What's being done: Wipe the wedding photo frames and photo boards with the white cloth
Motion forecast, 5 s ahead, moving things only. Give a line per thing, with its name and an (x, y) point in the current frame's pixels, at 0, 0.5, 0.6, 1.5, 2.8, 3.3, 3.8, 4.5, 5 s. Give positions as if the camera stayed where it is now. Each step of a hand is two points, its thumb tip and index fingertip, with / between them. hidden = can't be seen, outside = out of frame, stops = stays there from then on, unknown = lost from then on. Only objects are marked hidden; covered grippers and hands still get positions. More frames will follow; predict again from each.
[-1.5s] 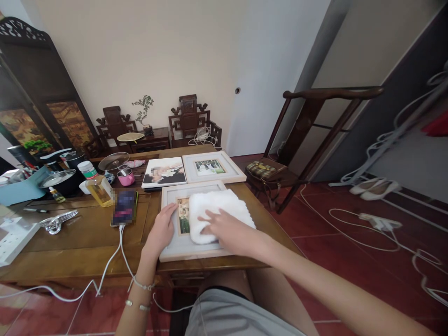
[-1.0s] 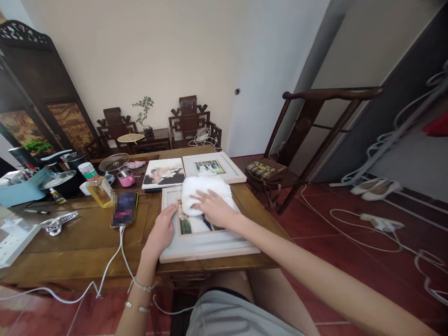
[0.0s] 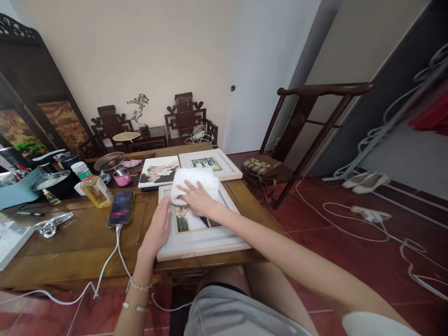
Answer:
white fluffy cloth: (195, 186) (195, 218) (200, 223) (193, 186) (182, 187) (226, 183) (240, 228) (234, 227) (214, 186)
left hand: (171, 210)/(171, 196) (168, 209)/(168, 196) (171, 210)/(173, 199) (164, 219)/(179, 210) stops
right hand: (192, 204)/(179, 199) (193, 245)/(177, 241) (201, 251)/(183, 247) (189, 200)/(181, 199) (179, 202)/(167, 199) (230, 195)/(214, 197) (247, 251)/(217, 249) (242, 254)/(210, 251) (221, 201)/(203, 203)

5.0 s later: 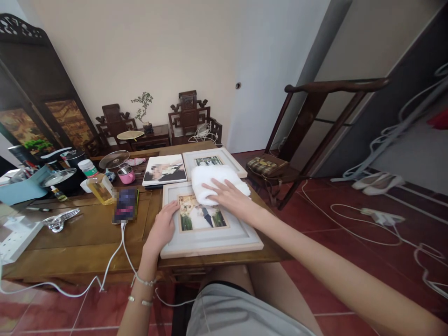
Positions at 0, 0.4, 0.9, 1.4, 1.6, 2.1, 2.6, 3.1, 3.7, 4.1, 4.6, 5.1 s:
white fluffy cloth: (218, 185) (233, 231) (220, 188) (226, 226) (224, 223) (226, 193) (224, 192) (223, 194) (232, 214) (224, 189) (234, 230) (217, 182)
right hand: (225, 199)/(206, 201) (243, 256)/(212, 253) (223, 206)/(203, 201) (242, 252)/(210, 253) (240, 249)/(210, 248) (239, 214)/(221, 212) (240, 214)/(220, 214) (242, 214)/(220, 213) (240, 232)/(217, 233) (233, 207)/(208, 201) (252, 251)/(223, 256) (224, 197)/(202, 195)

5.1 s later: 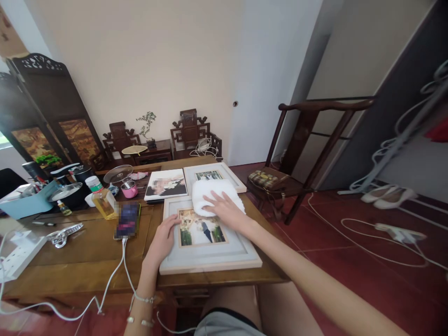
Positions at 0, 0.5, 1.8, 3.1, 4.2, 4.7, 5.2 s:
white fluffy cloth: (217, 198) (232, 253) (211, 205) (230, 233) (233, 208) (220, 230) (227, 229)
right hand: (225, 213)/(203, 211) (252, 285)/(212, 277) (218, 223)/(196, 219) (239, 255)/(211, 252) (234, 221)/(218, 221) (230, 252)/(202, 244) (235, 252)/(208, 246)

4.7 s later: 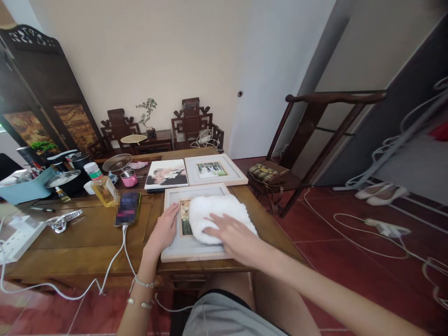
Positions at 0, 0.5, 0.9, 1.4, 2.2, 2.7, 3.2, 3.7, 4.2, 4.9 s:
white fluffy cloth: (221, 218) (228, 218) (221, 220) (223, 208) (223, 215) (233, 242) (203, 242) (195, 213) (224, 210) (226, 210)
left hand: (176, 217)/(182, 206) (177, 218)/(182, 207) (177, 217)/(183, 207) (177, 217)/(183, 207) (175, 217)/(183, 207) (176, 217)/(182, 208) (176, 212)/(182, 207) (172, 209)/(176, 201) (182, 220)/(183, 207) (179, 218)/(182, 207)
right hand: (229, 240)/(202, 232) (235, 240)/(208, 234) (237, 242)/(206, 236) (231, 229)/(206, 223) (222, 234)/(204, 232) (233, 268)/(208, 258) (194, 274)/(180, 264) (189, 237)/(174, 226) (237, 225)/(210, 220) (238, 229)/(214, 225)

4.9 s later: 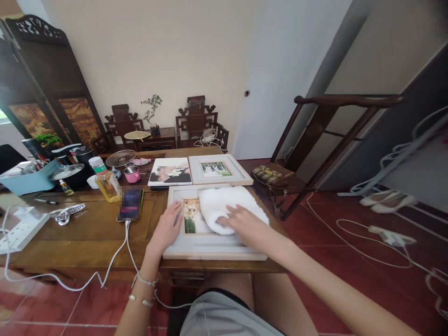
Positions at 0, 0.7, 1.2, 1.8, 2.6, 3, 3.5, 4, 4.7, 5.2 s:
white fluffy cloth: (231, 209) (231, 186) (230, 192) (232, 195) (235, 226) (227, 191) (229, 240) (223, 193) (223, 212) (227, 211)
right hand: (243, 228)/(218, 224) (237, 198)/(217, 191) (226, 208)/(214, 210) (231, 212)/(218, 206) (240, 252)/(218, 242) (223, 203)/(211, 195) (230, 266)/(206, 253) (225, 210)/(206, 203) (235, 233)/(208, 232) (236, 231)/(210, 229)

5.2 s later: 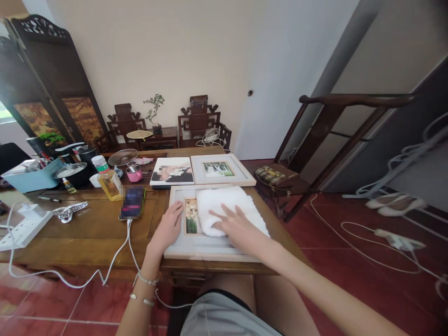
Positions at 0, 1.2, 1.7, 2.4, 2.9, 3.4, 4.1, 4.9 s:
white fluffy cloth: (230, 212) (224, 248) (209, 197) (231, 197) (204, 190) (245, 194) (263, 226) (263, 241)
left hand: (181, 215)/(188, 205) (180, 216)/(187, 205) (182, 211)/(184, 198) (187, 215)/(189, 203) (176, 216)/(190, 207) (176, 220)/(192, 217) (179, 216)/(188, 202) (176, 217)/(187, 203)
right hand: (238, 232)/(212, 229) (237, 281)/(203, 273) (204, 215)/(189, 207) (235, 209)/(214, 203) (206, 204)/(192, 203) (251, 207)/(231, 202) (271, 251)/(239, 239) (264, 271)/(233, 256)

